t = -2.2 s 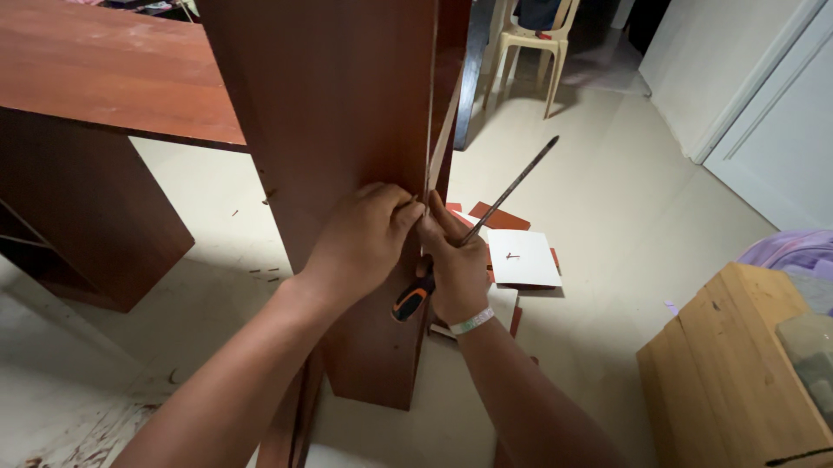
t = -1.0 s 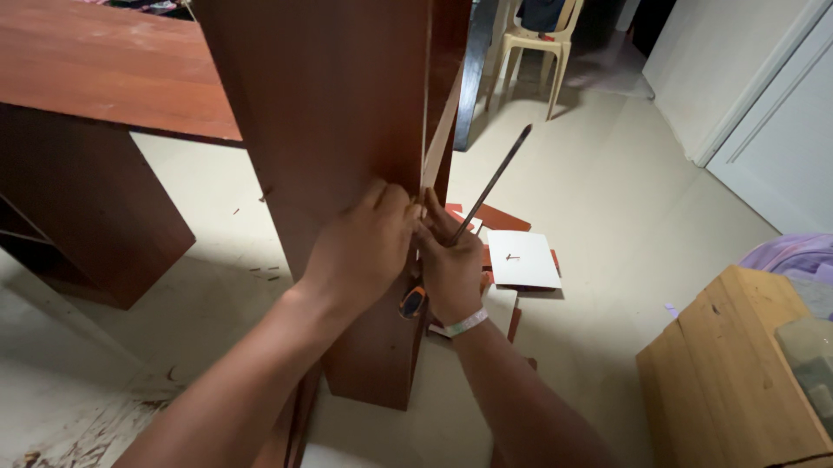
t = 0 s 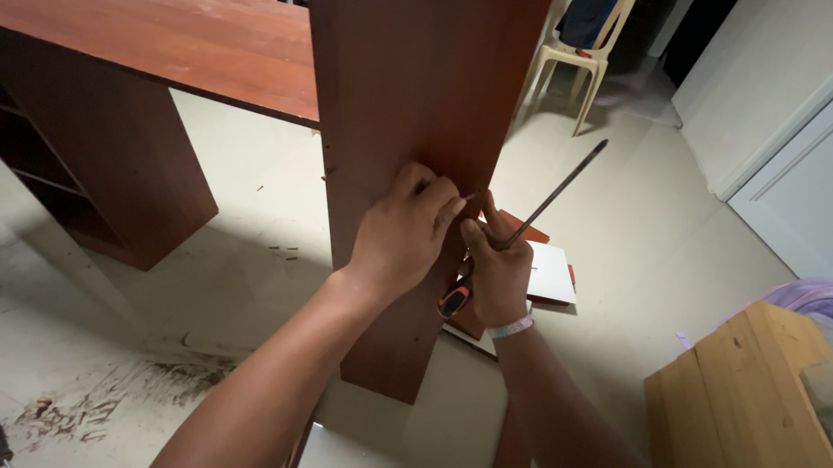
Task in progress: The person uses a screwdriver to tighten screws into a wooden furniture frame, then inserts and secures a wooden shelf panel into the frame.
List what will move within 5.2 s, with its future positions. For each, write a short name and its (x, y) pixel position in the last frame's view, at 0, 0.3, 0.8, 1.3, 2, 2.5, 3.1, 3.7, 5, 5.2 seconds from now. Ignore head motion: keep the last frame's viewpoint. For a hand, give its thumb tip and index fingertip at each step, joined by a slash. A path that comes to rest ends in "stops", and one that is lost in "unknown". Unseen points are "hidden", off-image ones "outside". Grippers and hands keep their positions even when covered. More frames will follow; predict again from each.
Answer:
left hand: (460, 201)/(450, 202) (469, 195)/(456, 198) (482, 188)/(463, 194) (485, 191)/(479, 189) (487, 197)/(468, 196) (483, 206)/(472, 203) (479, 196)/(461, 203) (475, 217)/(458, 222) (487, 223)/(462, 226) (484, 215)/(470, 229)

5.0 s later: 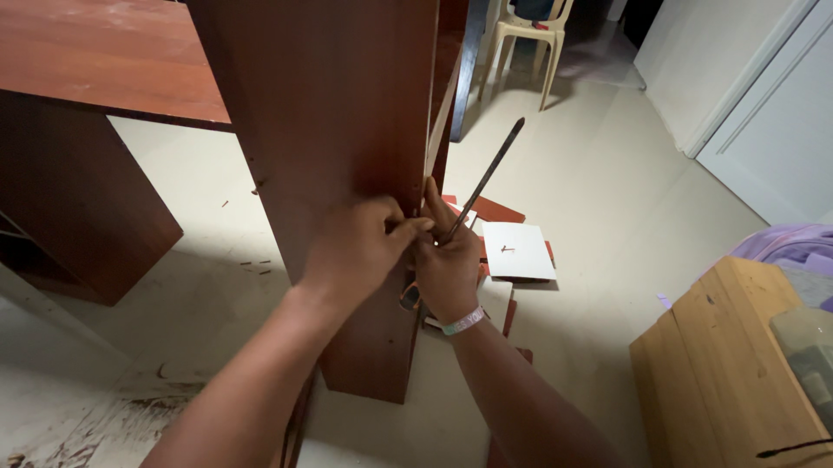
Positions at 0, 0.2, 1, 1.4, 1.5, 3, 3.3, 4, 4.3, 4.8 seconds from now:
long screwdriver with black and orange handle: (463, 214) (464, 215) (460, 217) (459, 218) (459, 218) (428, 274) (439, 259) (459, 230) (469, 215) (464, 218)
small metal screw: hidden hidden hidden hidden hidden hidden outside (406, 418) (401, 360) hidden
left hand: (425, 223)/(401, 228) (420, 215)/(410, 230) (421, 212)/(406, 217) (421, 213)/(409, 219) (421, 213)/(410, 214) (371, 264)/(356, 267) (367, 426)/(364, 423) outside (404, 367)/(408, 361) (398, 213)/(385, 198)
right hand: (419, 228)/(429, 182) (418, 230)/(431, 183) (416, 228)/(430, 183) (416, 229)/(430, 183) (417, 231)/(431, 184) (409, 236)/(414, 229) unknown

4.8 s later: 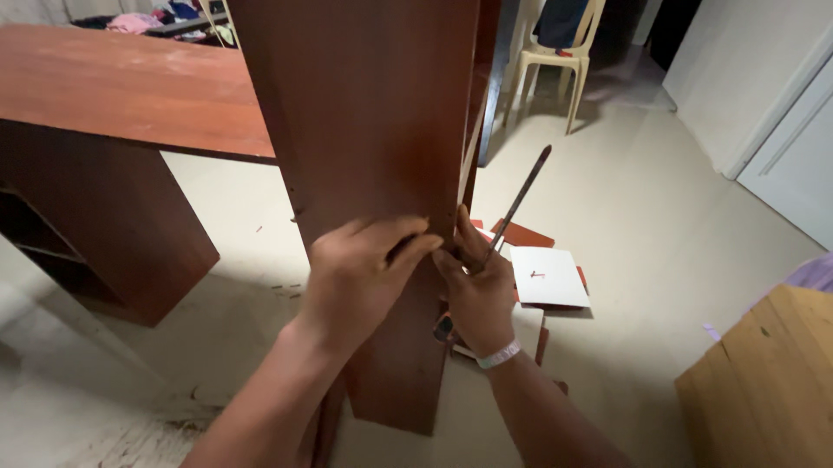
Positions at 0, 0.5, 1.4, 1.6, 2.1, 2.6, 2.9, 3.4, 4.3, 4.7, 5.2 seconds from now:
left hand: (431, 238)/(418, 224) (460, 232)/(453, 217) (459, 221)/(443, 225) (459, 227)/(445, 217) (458, 224)/(446, 222) (459, 223)/(442, 228) (462, 228)/(440, 217) (458, 223)/(444, 220) (462, 228)/(448, 219) (452, 225)/(436, 223) (459, 232)/(452, 221)

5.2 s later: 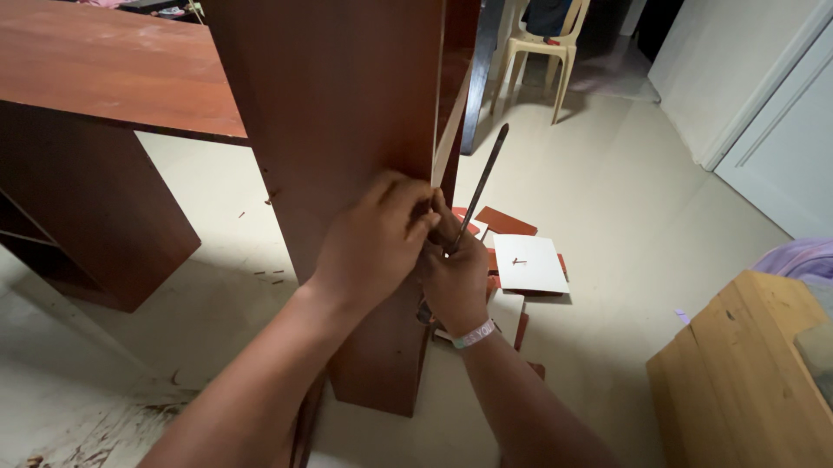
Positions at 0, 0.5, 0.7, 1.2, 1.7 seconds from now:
long screwdriver with black and orange handle: (465, 225) (466, 213) (462, 218) (404, 342) (372, 357)
left hand: (428, 212)/(421, 201) (372, 235)/(365, 234) (402, 273)/(399, 261) (362, 459)/(398, 426) outside/(387, 408)
right hand: (425, 236)/(434, 192) (421, 236)/(436, 202) (448, 230)/(445, 240) (417, 275)/(371, 289) (399, 248)/(379, 288)

